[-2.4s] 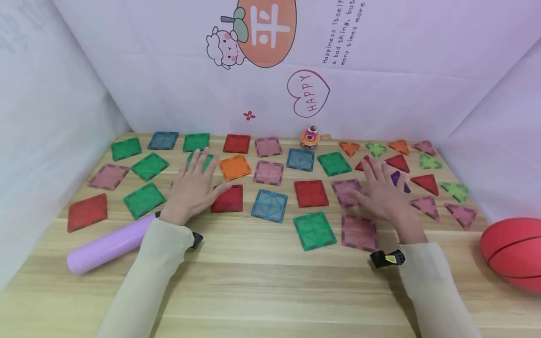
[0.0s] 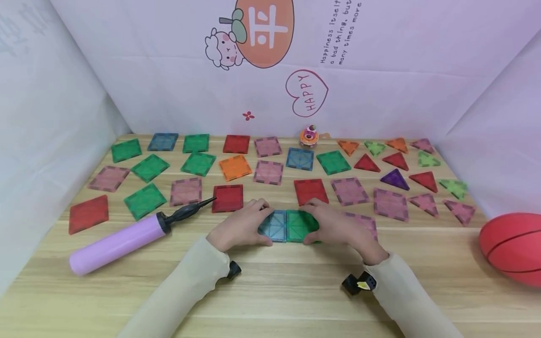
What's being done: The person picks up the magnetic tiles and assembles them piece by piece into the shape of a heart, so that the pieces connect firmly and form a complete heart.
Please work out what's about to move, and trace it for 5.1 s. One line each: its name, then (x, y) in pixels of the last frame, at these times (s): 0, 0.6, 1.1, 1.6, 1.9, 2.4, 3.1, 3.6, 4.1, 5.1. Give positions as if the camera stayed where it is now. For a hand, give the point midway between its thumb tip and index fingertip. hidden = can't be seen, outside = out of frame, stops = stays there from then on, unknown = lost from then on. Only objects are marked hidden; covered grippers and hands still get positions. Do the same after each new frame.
pink square magnetic tile: (269, 172) (269, 172) (269, 172) (270, 176) (273, 191) stops
blue square magnetic tile: (300, 159) (300, 159) (300, 159) (300, 159) (300, 159) (300, 159) (298, 158) (296, 165) (294, 165) (272, 171)
left hand: (279, 227) (282, 226) (283, 208) (281, 194) (283, 213) stops
right hand: (305, 223) (311, 197) unknown

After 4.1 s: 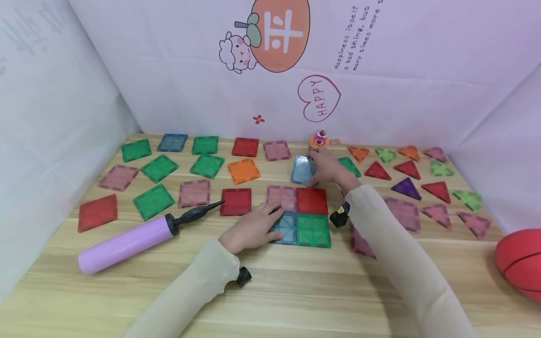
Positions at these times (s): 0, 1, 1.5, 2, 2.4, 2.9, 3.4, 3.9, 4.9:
blue square magnetic tile: (303, 170) (282, 176) stops
green square magnetic tile: (349, 166) (349, 166) (349, 166) (349, 166) (349, 166) (349, 166) (341, 171) (341, 167) (314, 179)
right hand: (311, 168) (288, 170) (290, 171) (291, 172) (291, 172) (292, 172) (331, 162) (345, 172) (319, 173)

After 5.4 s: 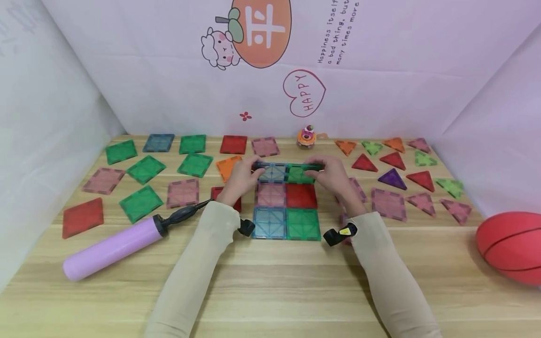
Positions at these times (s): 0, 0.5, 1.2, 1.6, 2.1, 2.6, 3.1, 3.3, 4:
red square magnetic tile: (218, 195) (218, 195) (231, 200) (238, 199) (253, 185) (260, 184) (256, 180) stops
orange square magnetic tile: (227, 167) (227, 167) (227, 167) (227, 167) (227, 167) (227, 167) (227, 167) (227, 167) (242, 168)
left hand: (271, 166) (249, 169) (243, 198) (249, 199) (263, 177) (263, 174) (248, 157) (245, 153) (243, 168)

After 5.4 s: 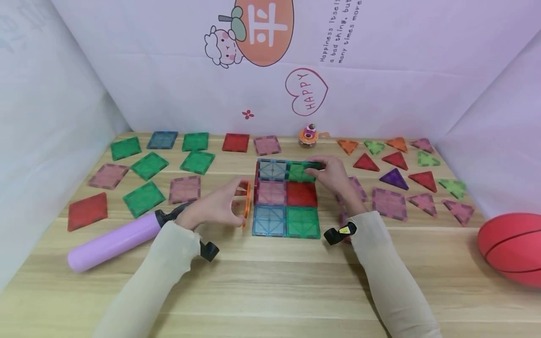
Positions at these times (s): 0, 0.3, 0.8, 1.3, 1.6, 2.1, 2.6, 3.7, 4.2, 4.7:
pink square magnetic tile: (358, 188) (358, 188) (358, 188) (358, 188) (344, 190) (339, 192) (317, 185) stops
pink square magnetic tile: hidden hidden hidden (356, 227) (356, 227) (356, 227) (356, 227) (353, 229) (335, 216) (323, 211)
right hand: (310, 166) (310, 166) (307, 165) (319, 166) (344, 177) (344, 188) (326, 179) (352, 231) (338, 212) (329, 211)

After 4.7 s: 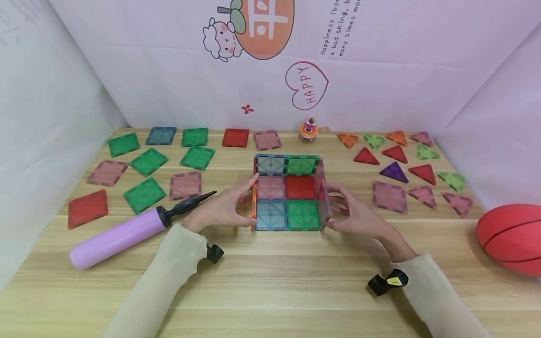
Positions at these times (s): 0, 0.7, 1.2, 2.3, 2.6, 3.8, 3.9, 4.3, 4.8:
green square magnetic tile: (145, 195) (145, 195) (145, 195) (147, 195) (147, 195) (152, 180) (152, 178) (166, 158) (238, 165)
left hand: (263, 197) (263, 196) (260, 195) (156, 186) (156, 192) (158, 173) (157, 170) (171, 155) (244, 164)

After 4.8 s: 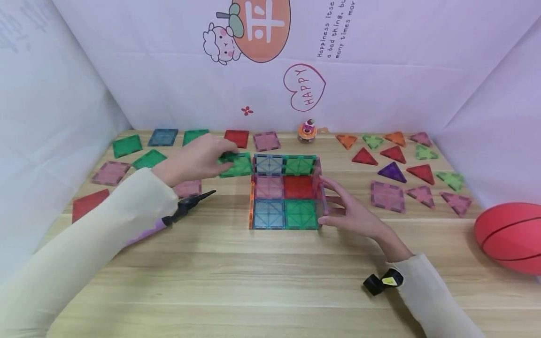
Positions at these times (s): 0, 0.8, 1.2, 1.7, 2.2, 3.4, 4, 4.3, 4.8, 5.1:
green square magnetic tile: (236, 164) (300, 208) (306, 221) stops
pink square magnetic tile: (188, 189) (188, 189) (188, 189) (188, 189) hidden (190, 184) (189, 182) (189, 181) (195, 156) (203, 141)
left hand: (241, 163) (306, 205) (312, 220) (307, 215) (246, 175) (198, 185) (198, 181) (196, 175) (197, 153) (207, 139)

